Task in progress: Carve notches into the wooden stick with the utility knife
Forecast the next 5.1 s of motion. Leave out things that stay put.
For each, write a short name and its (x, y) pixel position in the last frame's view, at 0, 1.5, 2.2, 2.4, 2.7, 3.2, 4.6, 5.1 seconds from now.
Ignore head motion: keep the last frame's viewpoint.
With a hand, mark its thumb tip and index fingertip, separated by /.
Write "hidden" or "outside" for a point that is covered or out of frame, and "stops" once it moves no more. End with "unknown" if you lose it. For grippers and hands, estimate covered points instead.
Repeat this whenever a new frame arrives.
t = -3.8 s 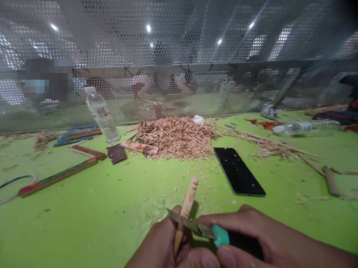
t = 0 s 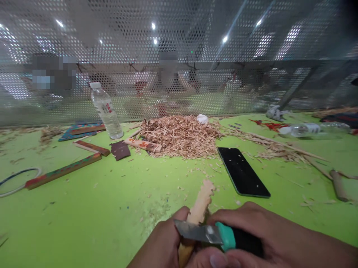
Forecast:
black and teal utility knife: (227, 237) (225, 235) (231, 245) (233, 239) (230, 243) stops
left hand: (224, 255)/(210, 243) (227, 249)/(220, 245) (228, 261)/(219, 265) outside/(214, 254) outside/(225, 245) outside/(233, 249) unknown
right hand: (214, 261)/(218, 259) (212, 257)/(214, 263) (222, 227)/outside (230, 246)/outside (223, 266)/outside (225, 265)/outside (212, 264)/(201, 255) (209, 262)/(199, 254)

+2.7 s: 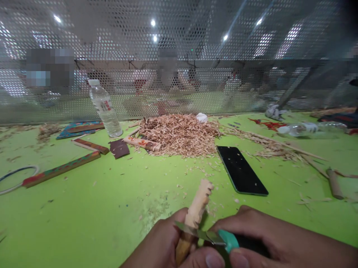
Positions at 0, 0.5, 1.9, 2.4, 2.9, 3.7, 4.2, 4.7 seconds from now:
black and teal utility knife: (229, 240) (229, 239) (226, 240) (227, 239) (225, 234) (241, 215) (233, 195) (225, 198)
left hand: (236, 267)/(224, 242) outside/(232, 246) unknown
right hand: (222, 262)/outside (224, 262)/outside (211, 261)/(199, 252) (208, 259)/(198, 251) (216, 255)/outside (225, 201)/outside (227, 183)/(225, 222) (219, 193)/(227, 225)

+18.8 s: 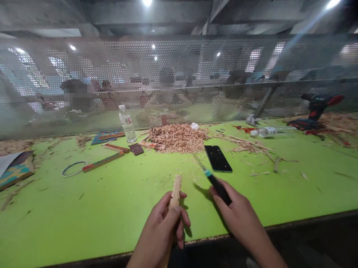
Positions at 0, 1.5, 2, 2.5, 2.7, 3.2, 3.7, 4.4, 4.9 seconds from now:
notched wooden stick: (174, 205) (173, 206) (175, 207) (176, 207) (176, 208) (174, 199) (176, 172) (179, 169) (178, 168)
black and teal utility knife: (209, 175) (201, 204) (198, 216) (197, 215) (197, 215) (195, 208) (195, 162) (196, 165) (194, 174)
left hand: (182, 200)/(185, 196) (195, 205)/(191, 207) (198, 217)/(193, 206) (200, 217)/(184, 223) (200, 218)/(184, 222) (199, 206)/(185, 213) (191, 163)/(185, 175) stops
right hand: (213, 187)/(211, 177) (204, 211)/(203, 207) (201, 226)/(199, 216) (202, 229)/(199, 212) (203, 230)/(201, 211) (200, 218)/(196, 214) (193, 158)/(194, 172) (192, 168)/(193, 174) (192, 180)/(195, 180)

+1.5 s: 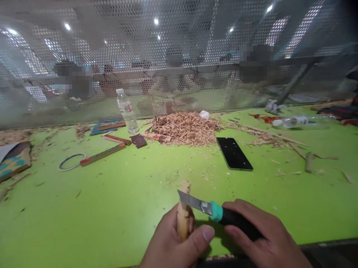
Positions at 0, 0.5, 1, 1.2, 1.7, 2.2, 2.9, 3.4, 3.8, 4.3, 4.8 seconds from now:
notched wooden stick: (183, 217) (185, 218) (187, 219) (188, 219) (185, 210) (185, 171) (189, 167) stops
black and teal utility knife: (217, 212) (215, 229) (214, 230) (214, 229) (210, 219) (209, 160) (209, 163) (206, 172) (206, 166) (212, 153) (208, 164)
left hand: (215, 223)/(206, 217) (222, 243)/(207, 215) (223, 241)/(197, 238) (224, 243)/(197, 236) (224, 228)/(199, 227) (205, 162)/(196, 174) (206, 163)/(198, 175) (207, 162)/(198, 175) (207, 162)/(196, 182) (205, 161)/(196, 176) (205, 162)/(198, 175)
right hand: (223, 223)/(219, 215) (220, 244)/(215, 227) (223, 252)/(216, 224) (225, 253)/(218, 223) (220, 236)/(212, 224) (209, 155)/(207, 172) (205, 167)/(206, 173) (204, 180)/(207, 180) (206, 169)/(205, 173) (210, 159)/(208, 155) (205, 169)/(205, 171)

